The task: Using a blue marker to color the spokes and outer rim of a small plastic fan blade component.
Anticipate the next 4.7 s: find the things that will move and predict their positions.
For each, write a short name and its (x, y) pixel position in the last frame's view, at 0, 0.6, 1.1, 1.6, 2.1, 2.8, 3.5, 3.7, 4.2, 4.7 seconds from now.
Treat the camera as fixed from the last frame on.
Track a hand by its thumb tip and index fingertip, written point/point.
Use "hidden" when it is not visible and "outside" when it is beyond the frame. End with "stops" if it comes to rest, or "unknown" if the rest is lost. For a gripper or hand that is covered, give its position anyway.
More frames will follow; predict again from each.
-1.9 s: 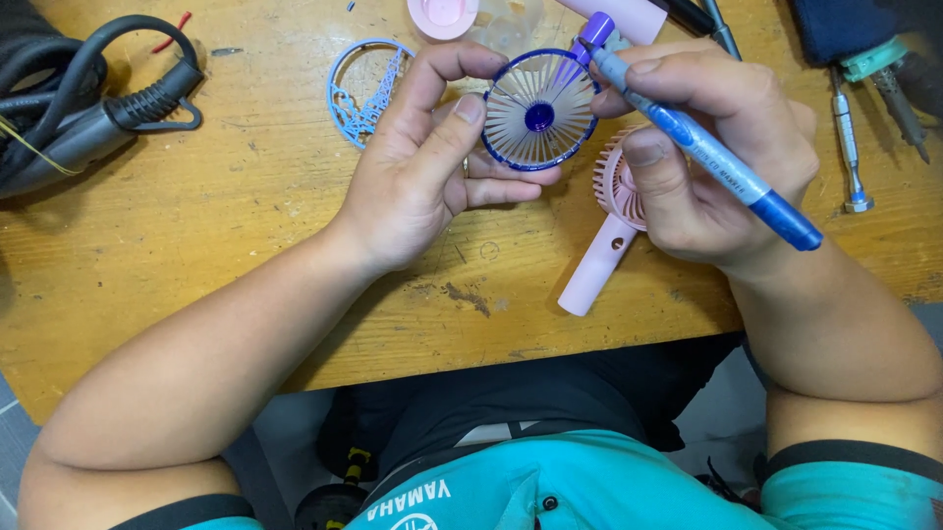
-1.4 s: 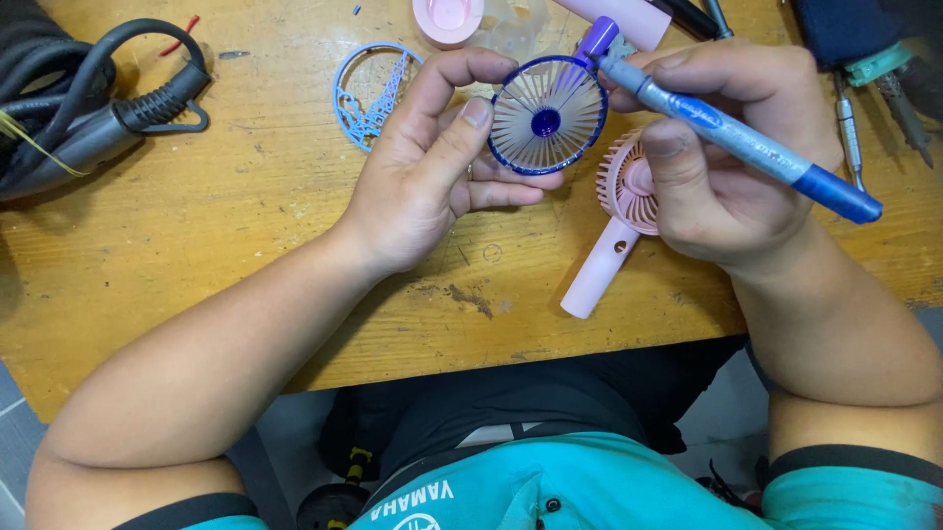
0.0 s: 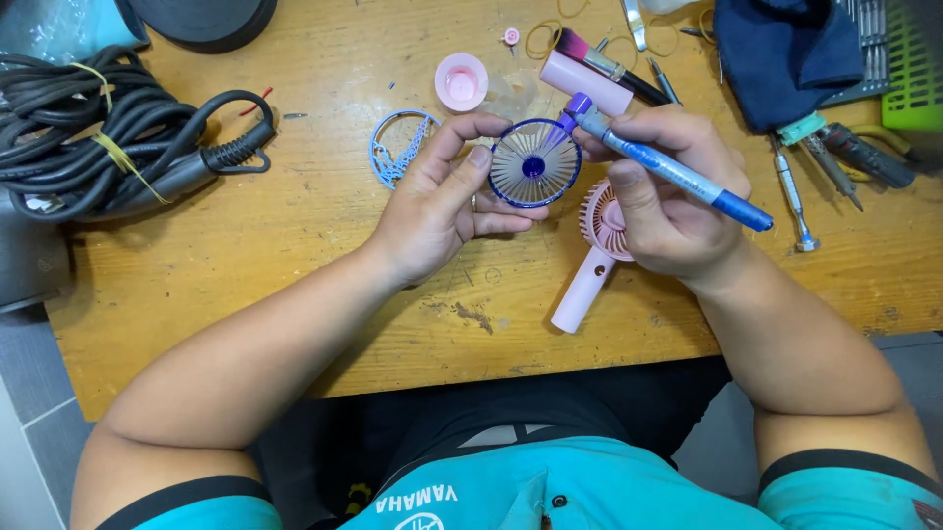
blue marker pen: (670, 169) (667, 188) (667, 182) (640, 188) (648, 185) (654, 180) (685, 180) (685, 181) (681, 179) (669, 179)
right hand: (614, 166)/(619, 128) (615, 176)/(622, 136) (607, 172)/(619, 135) (590, 178)/(591, 148) (593, 175)/(602, 144) (603, 174)/(607, 144) (619, 165)/(631, 144) (618, 164)/(630, 144) (614, 165)/(626, 143) (607, 166)/(617, 142)

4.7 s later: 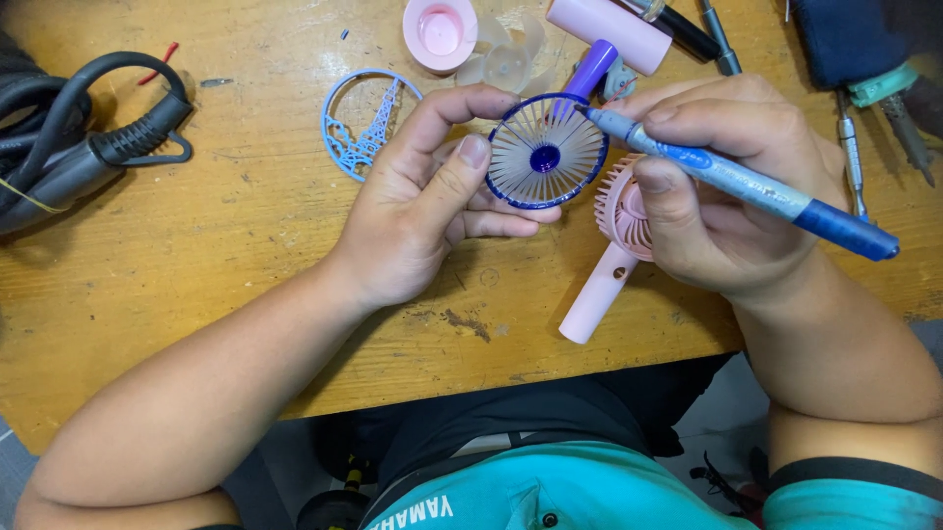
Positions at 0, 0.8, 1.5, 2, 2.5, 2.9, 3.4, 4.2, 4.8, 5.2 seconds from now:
blue marker pen: (734, 178) (711, 180) (685, 189) (664, 202) (707, 185) (707, 180) (711, 179) (687, 185) stops
right hand: (644, 156)/(660, 120) (635, 163)/(643, 127) (611, 178)/(618, 135) (596, 200)/(597, 154) (629, 175)/(639, 129) (630, 172)/(640, 123) (630, 165)/(640, 119) (612, 176)/(620, 130) stops

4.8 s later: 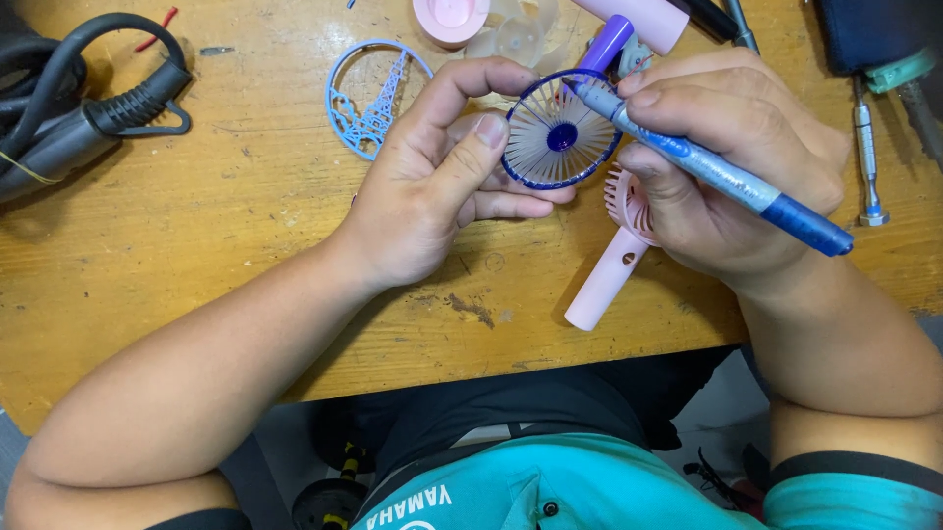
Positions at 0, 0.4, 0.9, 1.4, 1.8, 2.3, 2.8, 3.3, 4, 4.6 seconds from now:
blue marker pen: (706, 163) (710, 165) (713, 167) (715, 166) (721, 172) (721, 174) (720, 180) (720, 184) (737, 177) (727, 163)
right hand: (633, 155)/(638, 104) (634, 154)/(637, 110) (636, 153)/(639, 109) (634, 156)/(638, 112) (637, 153)/(639, 120) (636, 157)/(639, 126) (633, 166)/(638, 127) (629, 171)/(635, 137) (647, 157)/(648, 128) (645, 144)/(657, 105)

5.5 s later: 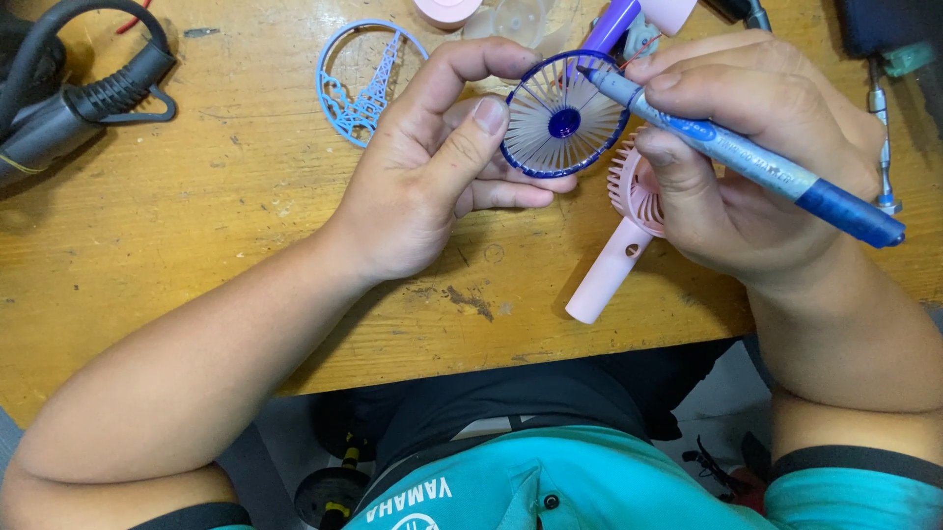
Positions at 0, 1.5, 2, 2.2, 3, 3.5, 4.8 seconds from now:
round fan grille with dark blue rim: (566, 116) (564, 115) (563, 112) (550, 95) (584, 94) (594, 175) (574, 114)
blue marker pen: (740, 152) (733, 173) (761, 158) (746, 181) (829, 106) (824, 111) (764, 99)
left hand: (501, 113)/(524, 69) (498, 110)/(522, 66) (495, 107)/(515, 61) (478, 95)/(501, 47) (515, 134)/(503, 79) (572, 239)/(597, 83) (532, 132)/(532, 92)
right hand: (647, 126)/(656, 93) (638, 154)/(644, 124) (673, 146)/(671, 110) (661, 172)/(657, 132) (783, 105)/(793, 48) (759, 120)/(741, 62) (679, 84)/(719, 13)

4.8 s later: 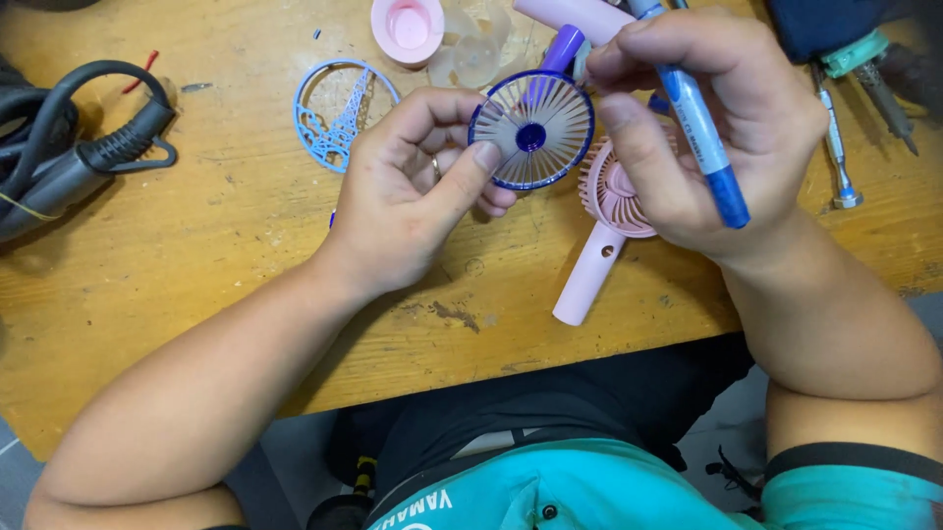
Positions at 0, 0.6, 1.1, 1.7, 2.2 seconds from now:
blue marker pen: (690, 106) (735, 133) (734, 141) (713, 140) (723, 136)
right hand: (615, 98)/(640, 35) (644, 113)/(668, 79) (629, 116)/(657, 82) (617, 126)/(642, 81) (622, 124)/(645, 78)

